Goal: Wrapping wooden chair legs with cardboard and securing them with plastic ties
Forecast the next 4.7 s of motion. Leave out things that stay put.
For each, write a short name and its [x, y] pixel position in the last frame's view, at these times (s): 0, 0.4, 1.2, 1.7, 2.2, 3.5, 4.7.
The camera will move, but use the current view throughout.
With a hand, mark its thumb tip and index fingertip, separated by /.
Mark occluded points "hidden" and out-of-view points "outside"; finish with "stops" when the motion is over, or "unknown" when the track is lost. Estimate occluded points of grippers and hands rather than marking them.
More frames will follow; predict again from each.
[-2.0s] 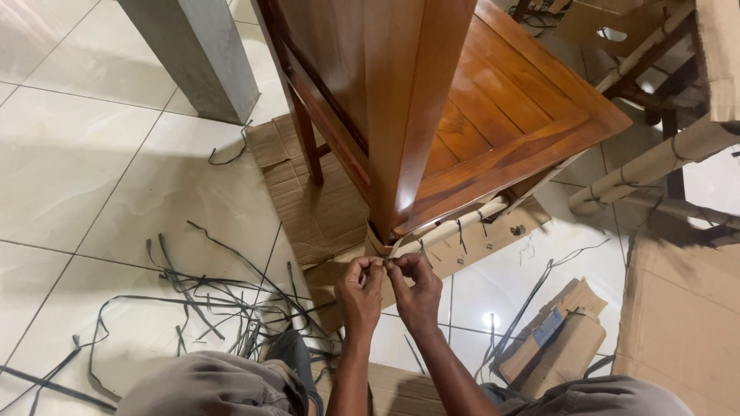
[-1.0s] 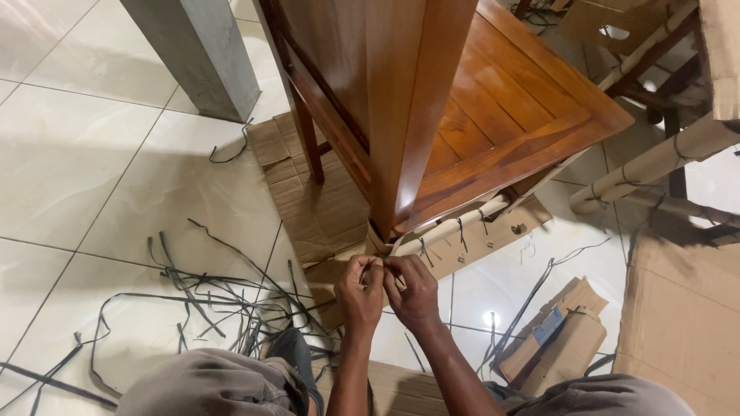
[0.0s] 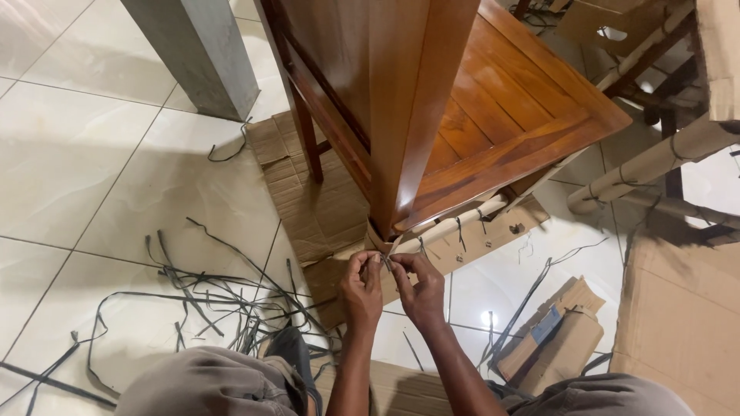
short black plastic tie: [385, 258] [387, 257] [389, 259] [386, 257] [383, 251] [378, 242] [378, 242]
thin plastic tie offcut: hidden hidden hidden hidden hidden [429, 313] [422, 290]
left hand: [375, 258]/[379, 255] [374, 254]/[375, 254] [380, 261]/[378, 261] [387, 262]/[392, 263] [388, 256]/[390, 259] [380, 319]/[381, 324] [388, 324]/[386, 324]
right hand: [392, 265]/[392, 260] [397, 262]/[399, 268] [396, 279]/[399, 284] [393, 280]/[395, 285] [387, 280]/[386, 289] [421, 313]/[423, 316] [422, 303]/[426, 299]

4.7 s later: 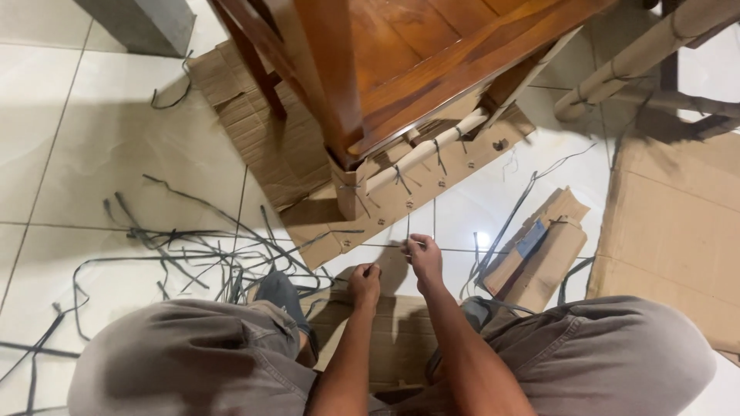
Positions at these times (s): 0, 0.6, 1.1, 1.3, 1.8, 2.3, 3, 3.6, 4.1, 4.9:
small metal cutter blade: hidden [337, 280] [328, 287] [330, 280] [323, 288] [333, 277] [324, 270] [314, 254] [331, 262] [401, 192]
long black plastic tie: [335, 289] [319, 276] [315, 288] [320, 283] [315, 291] [312, 289] [314, 274] [307, 250] [326, 252] [319, 181]
thin plastic tie offcut: [408, 229] [393, 241] stops
left hand: [377, 266]/[375, 267] [331, 276]/[329, 274] [313, 288]/[312, 287] [312, 284]/[312, 283] [291, 289]/[293, 286] [287, 306]/[281, 294] [306, 275]/[302, 273] [306, 245]/[301, 245] [318, 235]/[313, 234] [315, 164]/[320, 161]
right hand: [407, 241]/[412, 238] [350, 295]/[347, 290] [335, 303]/[337, 296] [335, 284]/[340, 282] [331, 313]/[333, 297] [343, 288]/[346, 284] [334, 277]/[337, 277] [315, 255]/[316, 264] [335, 264]/[337, 269] [401, 201]/[401, 207]

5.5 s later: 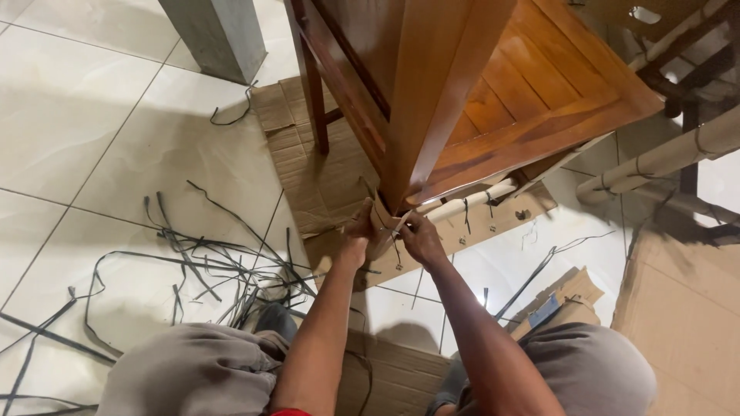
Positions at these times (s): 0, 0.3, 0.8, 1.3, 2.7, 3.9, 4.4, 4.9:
small metal cutter blade: [400, 224] [402, 223] [399, 243] [397, 248] [395, 242] stops
long black plastic tie: [370, 202] [370, 224] [368, 239] [381, 259] [381, 258] [375, 252] stops
left hand: [382, 191]/[379, 213] [357, 207]/[356, 209] [355, 244]/[353, 244] [383, 259]/[382, 260] [384, 271]/[387, 263] [370, 252]/[373, 255] [369, 243]/[374, 249] [375, 248]/[372, 248]
right hand: [396, 225]/[393, 221] [400, 228]/[401, 224] [401, 250]/[403, 254] [388, 266]/[388, 269] [383, 255]/[389, 259] [378, 258]/[382, 258] [382, 254]/[380, 260] [377, 255]/[379, 251]

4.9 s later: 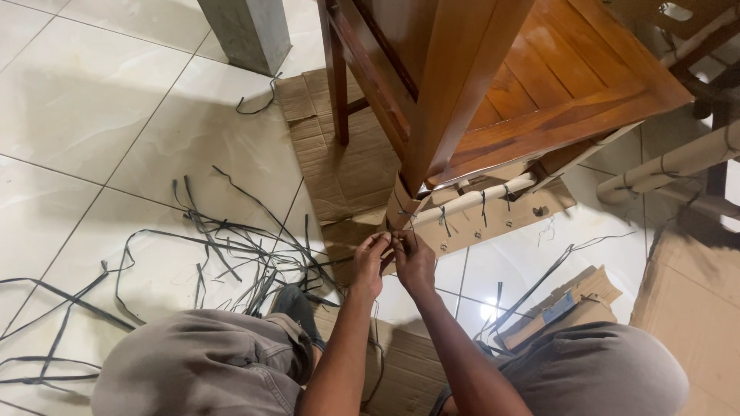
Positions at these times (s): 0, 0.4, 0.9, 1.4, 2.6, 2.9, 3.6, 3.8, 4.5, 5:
small metal cutter blade: [412, 228] [411, 229] [411, 227] [410, 227] [396, 234] [409, 227] stops
left hand: [391, 235]/[389, 236] [392, 236]/[385, 236] [382, 228]/[382, 233] [375, 222]/[374, 228] [371, 212]/[374, 220] [375, 213]/[374, 220] [381, 229]/[378, 241] [375, 232]/[378, 240] [393, 246]/[398, 248] [396, 256]/[399, 254]
right hand: [393, 242]/[395, 237] [394, 250]/[394, 241] [390, 245]/[395, 244] [404, 237]/[408, 241] [403, 246]/[398, 243] [407, 250]/[400, 245] [411, 250]/[401, 245] [408, 248]/[401, 246] [406, 239]/[407, 249] [399, 241]/[401, 245]

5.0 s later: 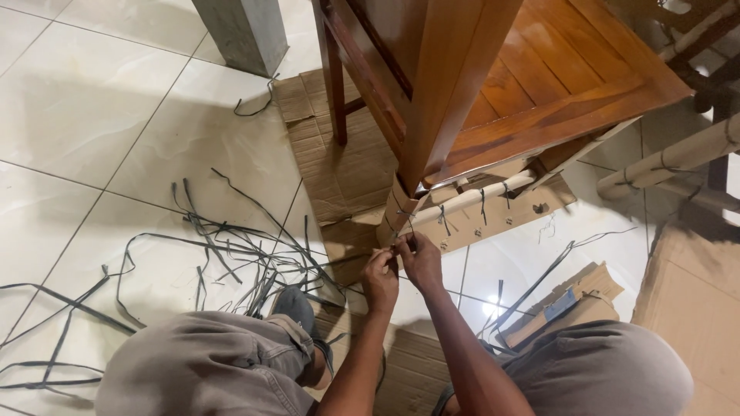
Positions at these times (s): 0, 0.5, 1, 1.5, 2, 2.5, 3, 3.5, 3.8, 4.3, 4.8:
left hand: [394, 258]/[397, 256] [385, 253]/[389, 247] [383, 244]/[386, 242] [381, 233]/[384, 234] [391, 235]/[392, 237] [389, 235]/[391, 236] [387, 236]/[390, 237] [388, 239]/[390, 236] [390, 239]/[393, 234] [389, 237]/[390, 235] [384, 235]/[385, 235]

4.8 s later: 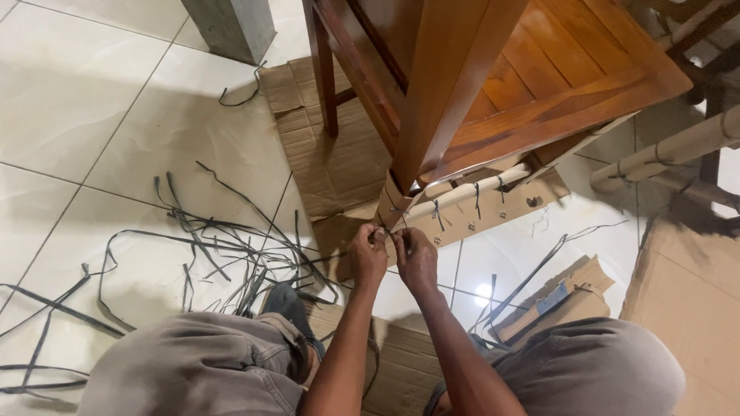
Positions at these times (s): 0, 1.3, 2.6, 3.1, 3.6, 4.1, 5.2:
small metal cutter blade: [405, 225] [390, 238] [391, 253] [382, 295] [381, 294] [369, 296] [336, 295]
long black plastic tie: [387, 233] [387, 238] [384, 246] [369, 275] [361, 295] [363, 296] [366, 358]
left hand: [379, 233]/[380, 232] [389, 238]/[391, 237] [390, 245]/[390, 240] [371, 274]/[370, 272] [356, 291]/[354, 287] [352, 291]/[353, 289] [251, 288]/[253, 285]
right hand: [394, 236]/[398, 239] [390, 250]/[392, 265] [392, 262]/[392, 276] [386, 297]/[385, 304] [381, 299]/[383, 304] [376, 300]/[379, 298] [346, 304]/[348, 301]

